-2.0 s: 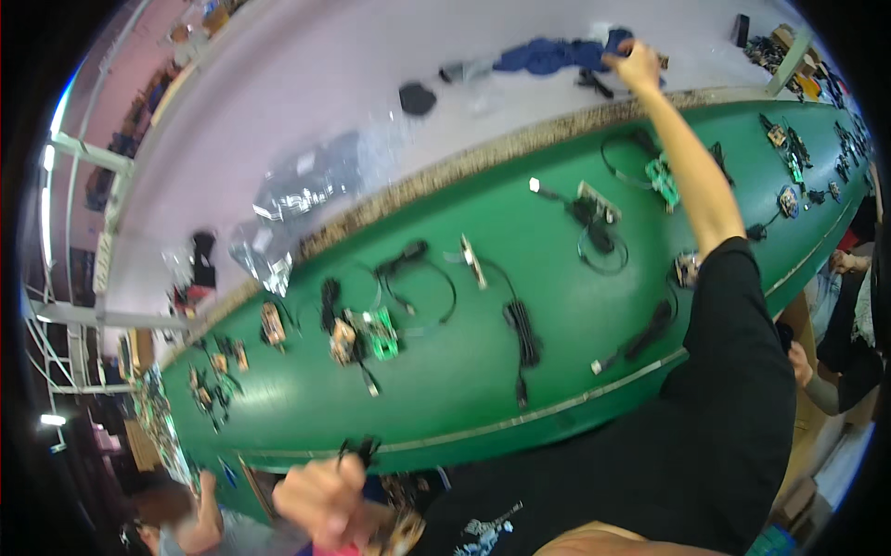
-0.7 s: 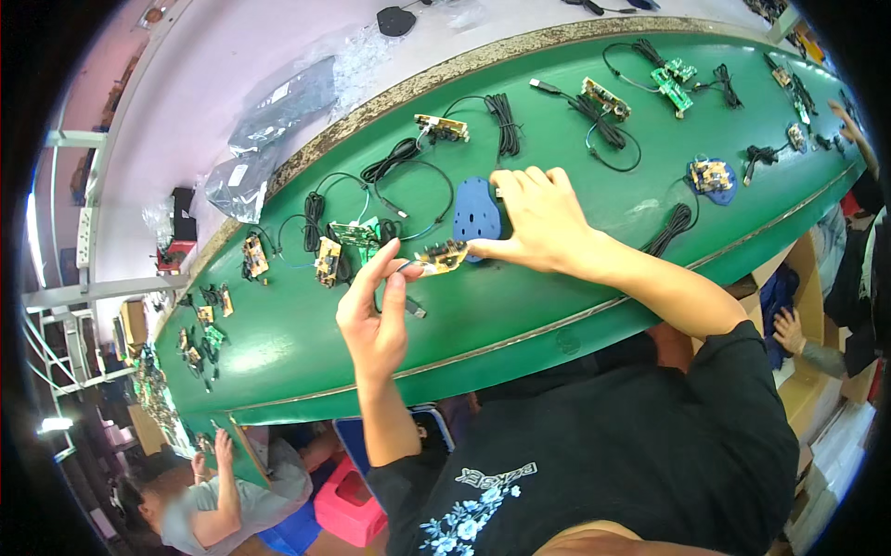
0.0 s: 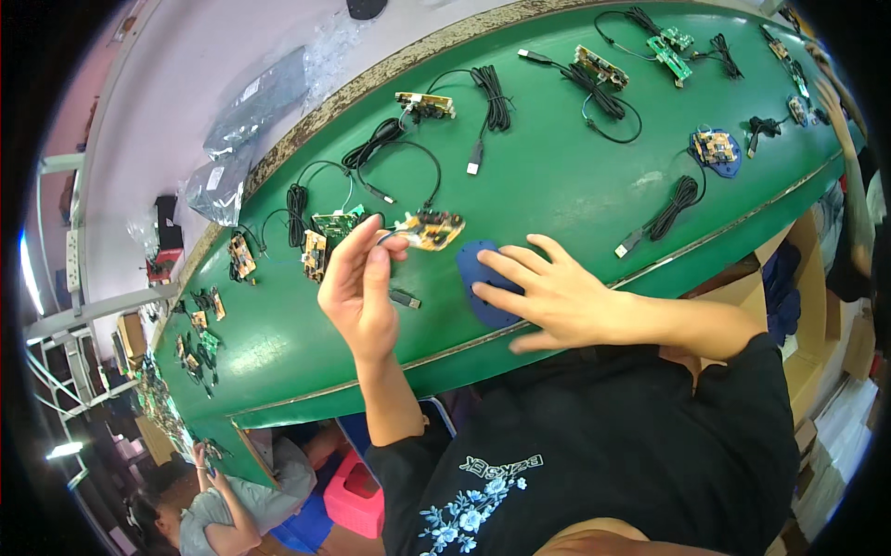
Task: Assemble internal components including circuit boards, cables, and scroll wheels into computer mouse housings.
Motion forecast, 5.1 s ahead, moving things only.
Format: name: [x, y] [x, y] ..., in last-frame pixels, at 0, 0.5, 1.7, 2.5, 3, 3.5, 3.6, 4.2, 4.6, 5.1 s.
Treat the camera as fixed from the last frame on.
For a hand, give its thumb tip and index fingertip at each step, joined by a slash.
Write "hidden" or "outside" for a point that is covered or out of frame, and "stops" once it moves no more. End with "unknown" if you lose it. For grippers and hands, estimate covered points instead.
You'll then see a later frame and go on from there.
blue mouse base: [486, 282] [552, 242] [552, 242] [552, 242] [533, 204] [533, 197] [512, 210] [545, 201] stops
circuit board with USB cable: [430, 229] [430, 169] [461, 310] [465, 313] [469, 316] [469, 316] [469, 316] [476, 298] [516, 122] [605, 270]
small clear plastic lens: hidden hidden hidden [523, 179] [532, 203] [538, 200] [540, 199] [547, 195] stops
left hand: [378, 249]/[371, 213] [390, 194]/[390, 151] [432, 322]/[421, 303] [540, 298]/[516, 222] [525, 226]/[514, 183] [522, 211]/[513, 175] [521, 209]/[514, 175] [490, 193]/[482, 154] [447, 140]/[525, 179] [513, 265]/[532, 275]
right hand: [518, 338]/[481, 286] [583, 262]/[618, 238] [372, 58]/[370, 58] [536, 177]/[536, 166] [552, 203]/[550, 191] [546, 191]/[541, 176] [531, 221]/[527, 201] [501, 289]/[480, 275] [550, 40]/[516, 89] [620, 247]/[616, 249]

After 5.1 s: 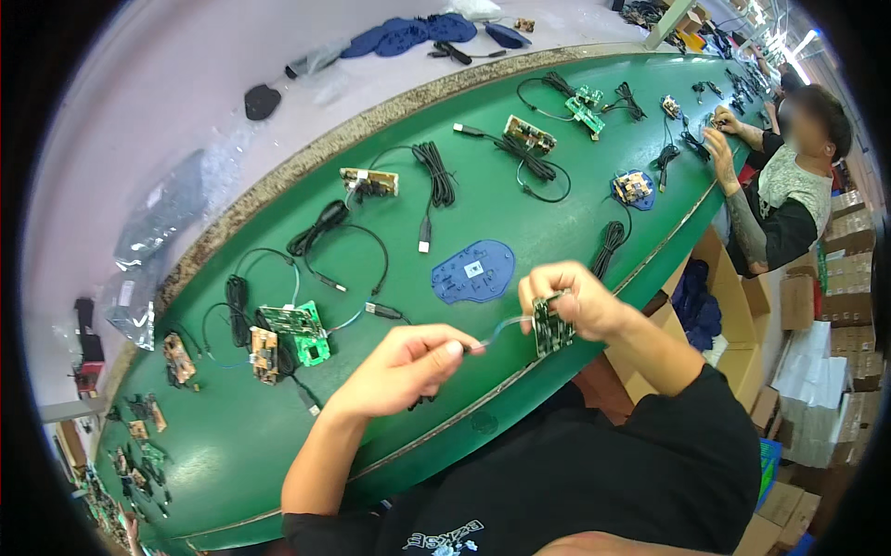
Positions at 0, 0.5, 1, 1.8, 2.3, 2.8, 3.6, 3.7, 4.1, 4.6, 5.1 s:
blue mouse base: [472, 272] [472, 272] [472, 272] [472, 272] [472, 272] [472, 272] [472, 272] [472, 272] [472, 272] [479, 272] [499, 269]
circuit board with USB cable: [553, 324] [550, 261] [471, 238] [460, 236] [459, 238] [465, 235] [449, 241] [451, 237] [476, 260] [467, 274] [482, 267]
left hand: [458, 343]/[478, 350] [442, 305]/[442, 296] [432, 294]/[431, 283] [422, 303]/[429, 283] [430, 300]/[431, 289] [435, 285]/[440, 270] [450, 285]/[456, 260] [450, 285]/[455, 258] [445, 290]/[455, 267] [451, 293]/[453, 261] [470, 295]/[460, 260]
right hand: [561, 299]/[553, 305] [531, 297]/[499, 243] [450, 251]/[442, 240] [440, 246]/[441, 231] [433, 252]/[436, 237] [442, 248]/[450, 236] [455, 250]/[441, 229] [459, 260]/[443, 229] [483, 278]/[474, 254] [484, 291]/[476, 269] [501, 279]/[486, 250]

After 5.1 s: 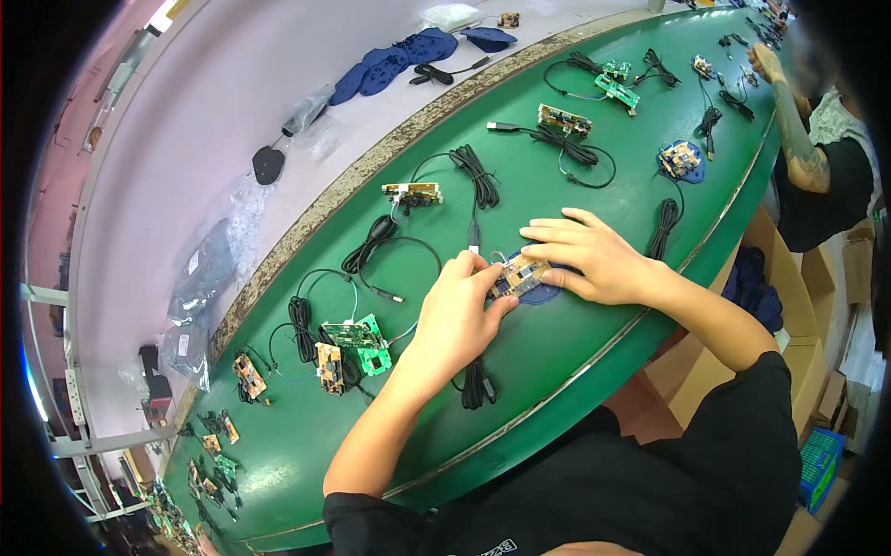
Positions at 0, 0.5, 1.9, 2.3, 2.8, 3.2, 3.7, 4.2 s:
blue mouse base: [533, 281] [533, 275] [563, 294] [595, 284] stops
circuit board with USB cable: [521, 274] [521, 276] [550, 287] [586, 285] stops
plastic bag with white label: [203, 271] [203, 271] [203, 271] [203, 271] [199, 273] [200, 276] [198, 282] [198, 297]
left hand: [511, 302]/[499, 268] [509, 305]/[496, 271] [536, 322]/[519, 282] [205, 298]/[217, 297] [194, 282]/[183, 278] [204, 276]/[200, 272] [203, 279]/[204, 273] [228, 305]/[222, 311]
right hand: [542, 283]/[523, 255] [544, 272]/[533, 259] [556, 248]/[543, 234] [583, 221]/[572, 212] [530, 274]/[522, 268] [522, 283]/[516, 276] [502, 277]/[493, 272] [256, 202]/[265, 164]

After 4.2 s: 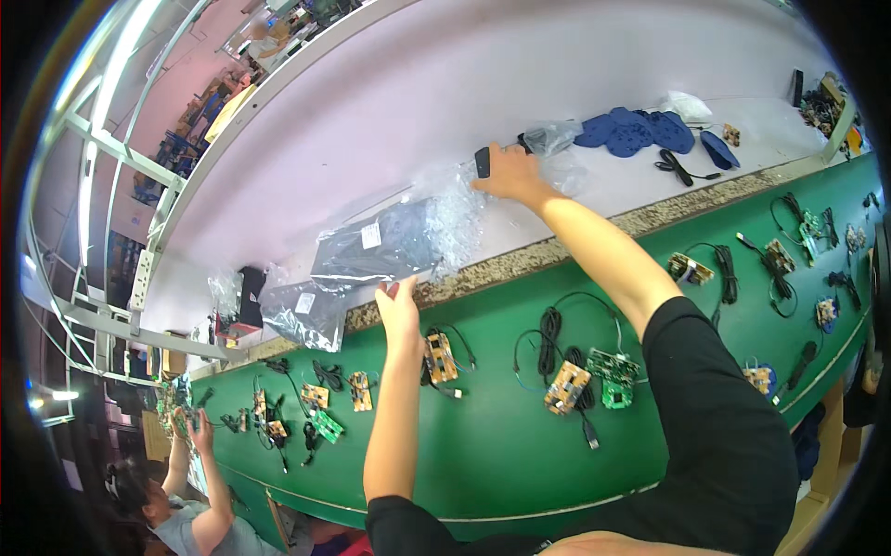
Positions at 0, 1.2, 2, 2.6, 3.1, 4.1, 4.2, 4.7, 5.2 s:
blue mouse base: [762, 378] [762, 378] [762, 378] [762, 378] [762, 378] [762, 378] [762, 378] [762, 378] [790, 364]
circuit board with USB cable: [756, 378] [756, 378] [756, 378] [756, 378] [756, 378] [756, 378] [756, 378] [756, 378] [788, 359]
black mouse base: [487, 163] [578, 161] stops
handful of clear plastic lenses: [457, 202] [455, 187] [427, 189] [414, 168] [542, 82] [779, 146] stops
left hand: [410, 271]/[387, 271] [456, 209]/[429, 194] [415, 182]/[415, 180] [402, 158]/[398, 157] [497, 71]/[489, 67] [737, 97]/[734, 107] [728, 81]/[717, 88] [712, 131]/[702, 131] [535, 469]/[532, 466]
right hand: [478, 184]/[497, 152] [460, 180]/[465, 158] [426, 176]/[416, 182] [407, 153]/[397, 161] [511, 66]/[495, 73] [747, 105]/[739, 104] [747, 96]/[737, 97] [766, 116]/[766, 118] [799, 379]/[802, 366]

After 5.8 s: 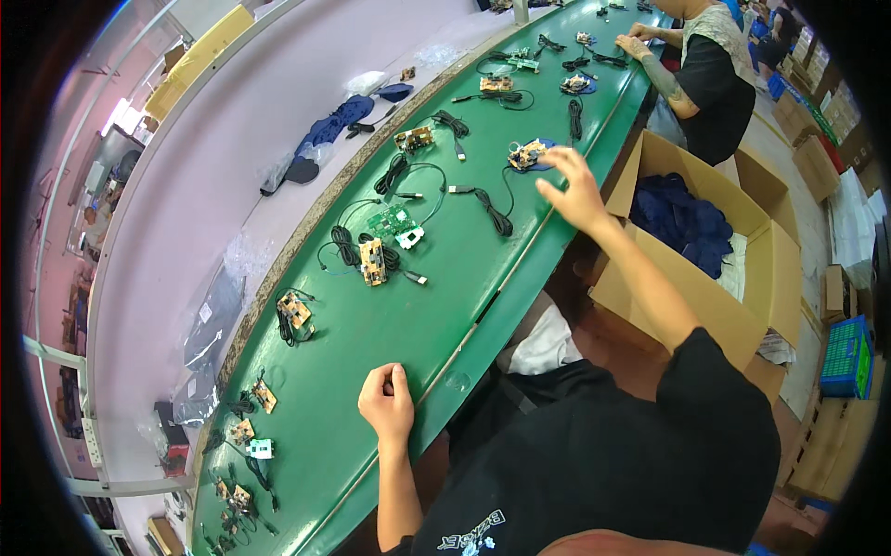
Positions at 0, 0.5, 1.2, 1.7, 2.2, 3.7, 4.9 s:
blue mouse base: [535, 156] [538, 171] [542, 189] [543, 156] [556, 121] stops
circuit board with USB cable: [526, 154] [530, 169] [533, 183] [534, 152] [550, 120] stops
blue mouse base: hidden hidden hidden hidden hidden [439, 137] [463, 114]
left hand: [395, 366]/[396, 368] [389, 376]/[393, 378] [519, 209]/[510, 182] [520, 192]/[504, 166] [418, 308]/[399, 283] [309, 209]/[301, 190] [300, 148]/[299, 132]
right hand: [539, 184]/[541, 165] [541, 180]/[536, 163] [554, 203]/[545, 179] [558, 159]/[551, 145] [375, 146]/[373, 136] [443, 151]/[432, 147] [472, 112]/[463, 114]

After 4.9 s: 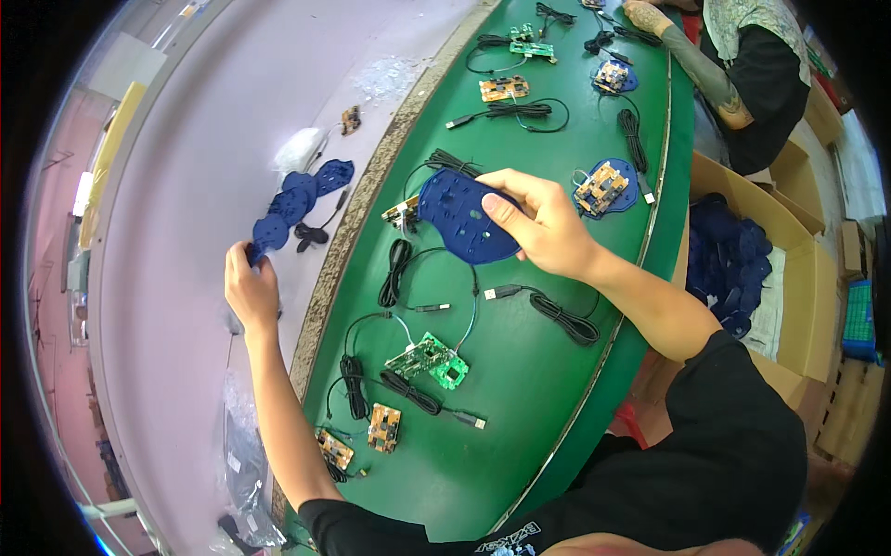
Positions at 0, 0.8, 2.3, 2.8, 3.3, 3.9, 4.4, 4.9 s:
blue mouse base: [471, 217] [462, 418] [277, 364] [273, 366] stops
blue mouse base: [259, 249] [377, 548] [507, 467] [472, 471] [456, 475] [464, 460] [459, 460] outside
green circuit board with USB cable: [418, 357] [418, 357] [418, 357] [418, 357] [418, 357] [456, 277] [281, 466] outside
left hand: [257, 260]/[247, 241] [389, 549]/[375, 541] [507, 499]/[499, 480] [468, 500]/[444, 485] [466, 484]/[429, 467] [468, 479]/[433, 463] [463, 469]/[425, 450] outside
right hand: [484, 200]/[468, 196] [487, 401]/[450, 372] [283, 366]/[274, 361] [281, 352]/[279, 342] [459, 469]/[458, 465] [452, 293]/[450, 261] unknown

